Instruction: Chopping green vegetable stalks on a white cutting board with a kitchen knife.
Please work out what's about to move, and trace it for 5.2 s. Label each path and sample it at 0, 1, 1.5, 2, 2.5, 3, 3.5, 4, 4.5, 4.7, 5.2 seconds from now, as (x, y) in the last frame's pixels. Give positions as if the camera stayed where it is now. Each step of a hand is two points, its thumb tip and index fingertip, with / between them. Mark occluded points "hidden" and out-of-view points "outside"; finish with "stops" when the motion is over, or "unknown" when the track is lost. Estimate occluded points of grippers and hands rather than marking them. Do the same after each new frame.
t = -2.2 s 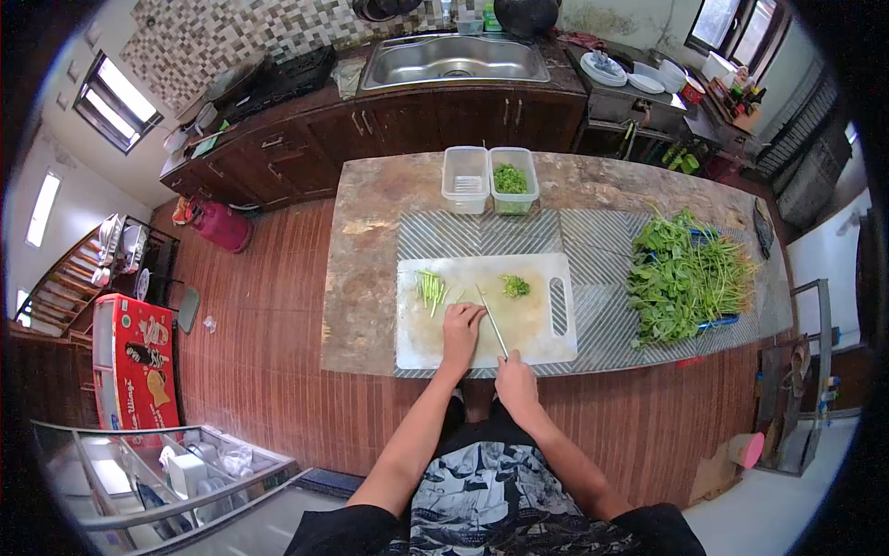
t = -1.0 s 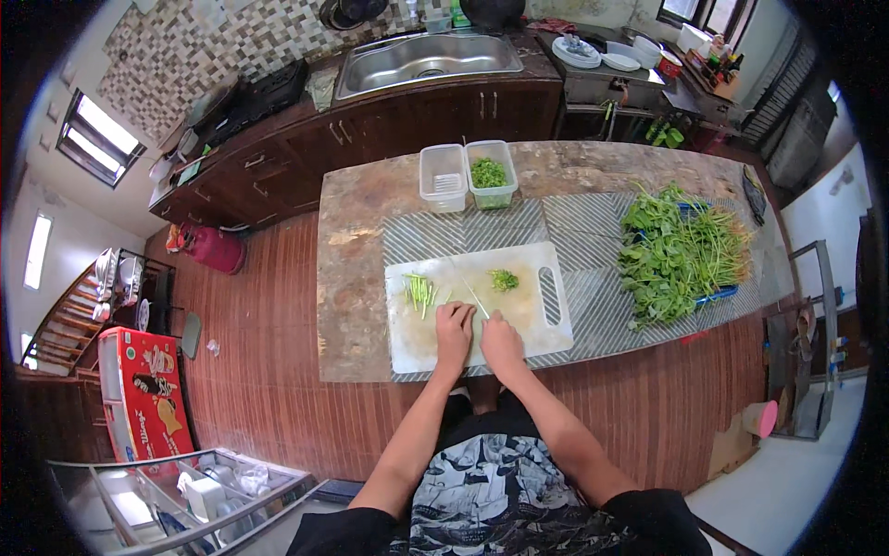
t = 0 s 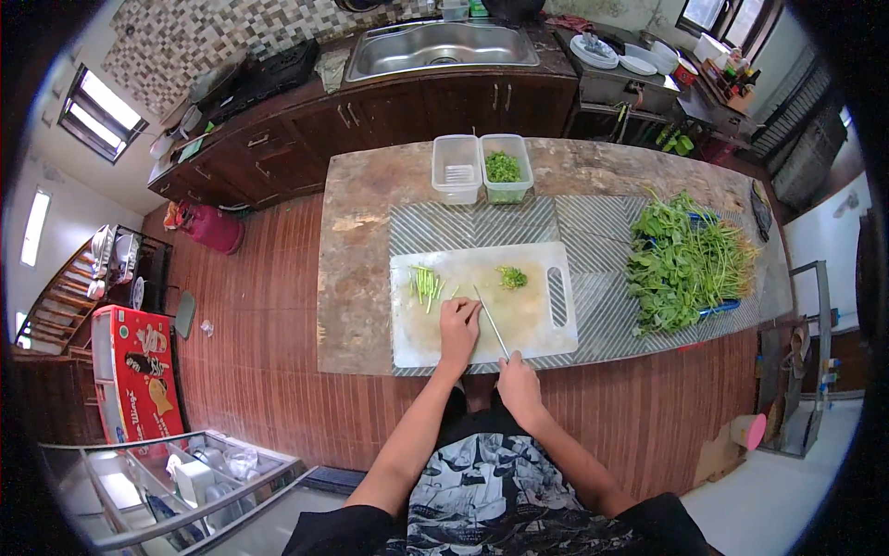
kitchen knife: (493, 325) (487, 310) (486, 313) (491, 328) (477, 303) (499, 337) (494, 334) (476, 299) (501, 321) (501, 294) (490, 308)
right hand: (500, 360)/(511, 364) (491, 334)/(502, 337) (497, 342)/(508, 344) (500, 356)/(511, 360) (488, 336)/(499, 338) (506, 370)/(518, 374) (500, 370)/(513, 374) (484, 335)/(494, 339) (509, 350)/(520, 352) (507, 324)/(520, 326) (500, 339)/(511, 345)

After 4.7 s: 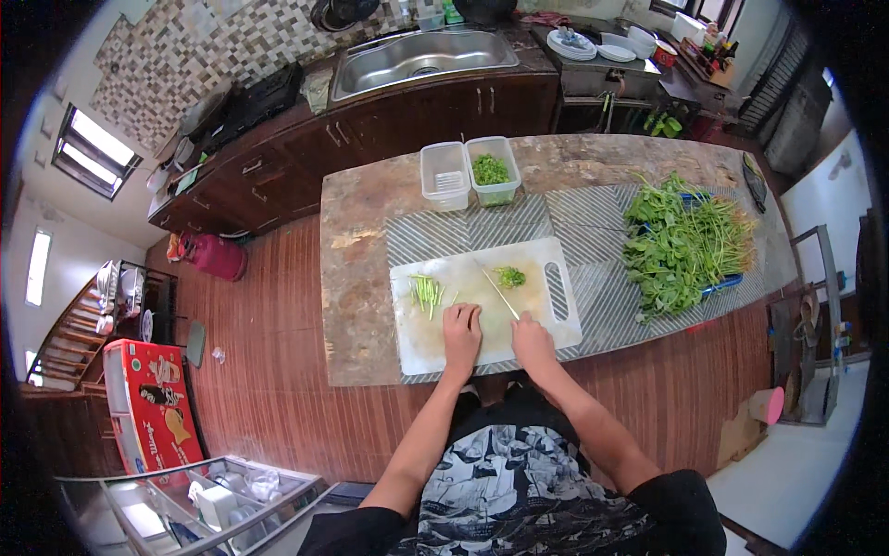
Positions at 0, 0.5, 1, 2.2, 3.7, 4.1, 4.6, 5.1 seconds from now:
kitchen knife: (501, 295) (492, 309) (478, 291) (547, 269) (496, 322) (489, 312) (507, 300) (510, 319)
right hand: (510, 324)/(523, 324) (504, 339)/(516, 344) (489, 322)/(497, 331) (569, 272)/(575, 271) (508, 358)/(520, 359) (502, 348)/(514, 348) (518, 335)/(530, 337) (520, 351)/(533, 356)

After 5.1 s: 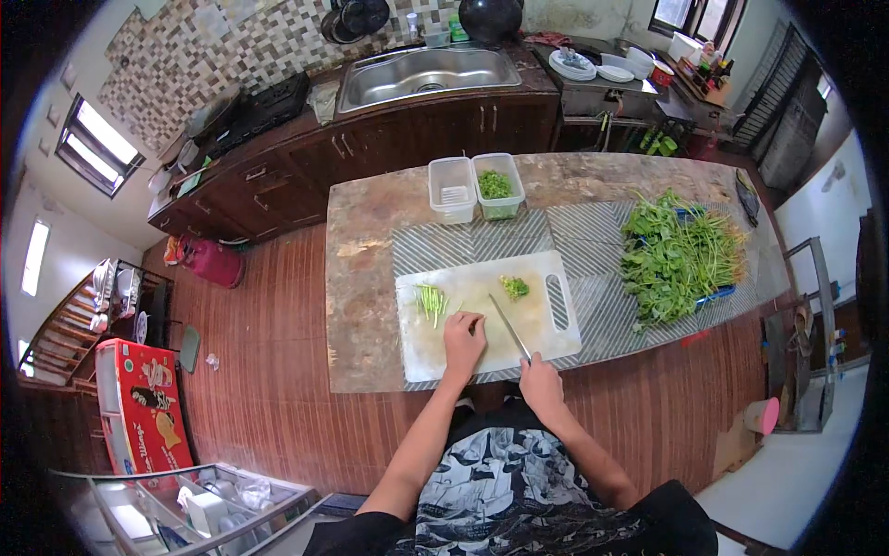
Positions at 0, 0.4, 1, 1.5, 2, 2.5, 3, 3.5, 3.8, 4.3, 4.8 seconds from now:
kitchen knife: (511, 329) (501, 335) (482, 315) (508, 316) (499, 342) (484, 325) (511, 322) (521, 321) (519, 325) stops
left hand: (480, 319)/(480, 318) (479, 319)/(478, 318) (479, 321)/(479, 319) (479, 321)/(480, 318) (477, 324)/(476, 322) (475, 323)/(474, 320) (478, 324)/(477, 321) (491, 293)/(490, 288) (494, 301)/(492, 298) stops
right hand: (522, 360)/(533, 365) (514, 369)/(526, 372) (493, 346)/(505, 349) (515, 351)/(528, 354) (512, 375)/(525, 378) (497, 358)/(509, 360) (519, 357)/(532, 360) stops

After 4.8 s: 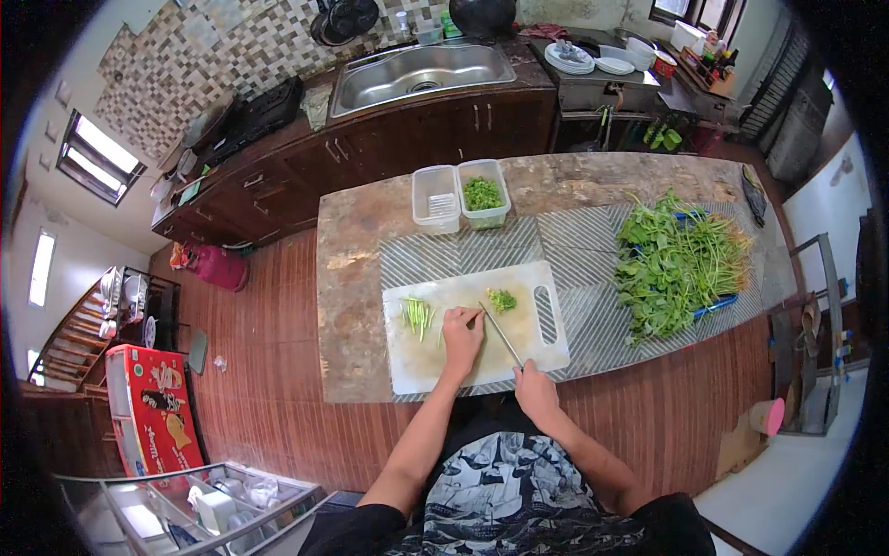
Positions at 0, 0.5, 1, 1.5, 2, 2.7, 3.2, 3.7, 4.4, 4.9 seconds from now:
right hand: (514, 370)/(526, 374) (507, 366)/(518, 369) (512, 373)/(524, 374) (506, 361)/(518, 364) (506, 370)/(519, 373) (503, 362)/(515, 364) (502, 356)/(514, 358) (522, 385)/(534, 388) (513, 373)/(525, 375) (514, 375)/(525, 378)

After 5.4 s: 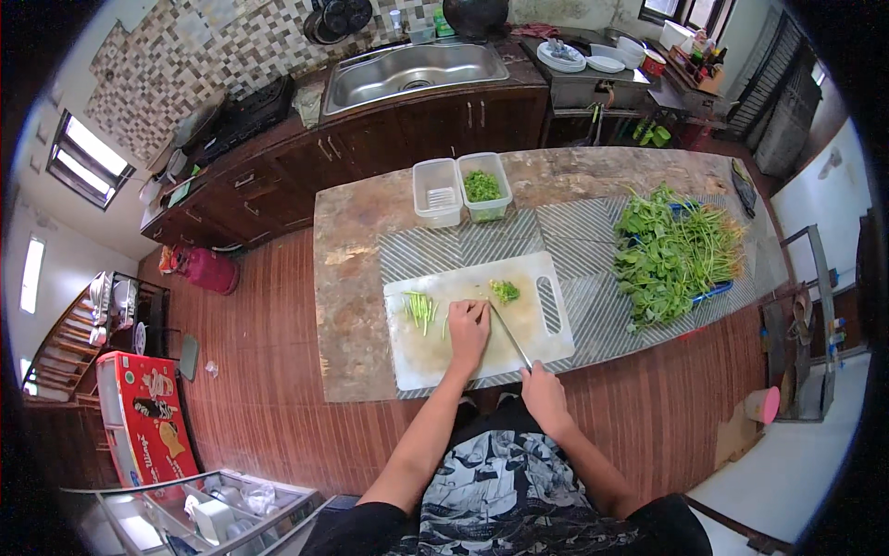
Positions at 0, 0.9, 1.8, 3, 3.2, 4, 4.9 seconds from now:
kitchen knife: (511, 338) (519, 348) (520, 348) (507, 332) (509, 333) (530, 310) (515, 318)
left hand: (487, 307)/(485, 303) (485, 306)/(477, 293) (482, 308)/(481, 285) (426, 335)/(424, 334) (423, 338)/(421, 337) (487, 318)/(484, 310) (499, 305)/(497, 303)
right hand: (522, 371)/(534, 374) (531, 381)/(543, 385) (531, 381)/(540, 386) (522, 362)/(533, 368) (523, 362)/(534, 368) (538, 345)/(546, 347) (527, 353)/(536, 355)

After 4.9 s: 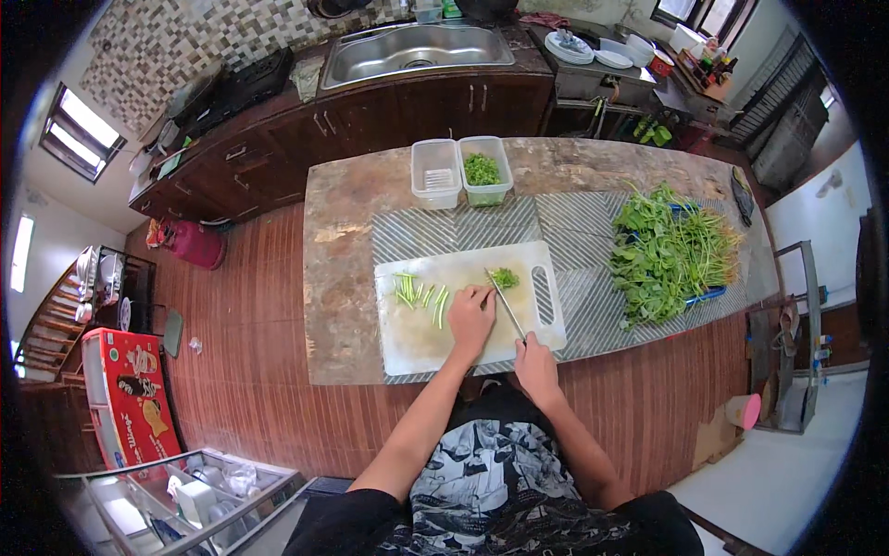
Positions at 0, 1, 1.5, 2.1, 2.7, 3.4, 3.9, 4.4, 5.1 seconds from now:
kitchen knife: (507, 307) (501, 301) (518, 330) (530, 336) (511, 339) (513, 335) (500, 322) (501, 330) (491, 330)
left hand: (492, 293)/(490, 291) (491, 294)/(488, 292) (490, 292)/(487, 289) (453, 308)/(448, 295) (435, 323)/(431, 317) (453, 312)/(451, 305) (460, 310)/(458, 304) stops
right hand: (517, 343)/(526, 346) (513, 335)/(522, 337) (529, 368)/(540, 367) (544, 373)/(553, 378) (532, 370)/(543, 371) (530, 367)/(542, 368) (513, 359)/(524, 358) (516, 363)/(526, 360) (502, 366)/(513, 366)

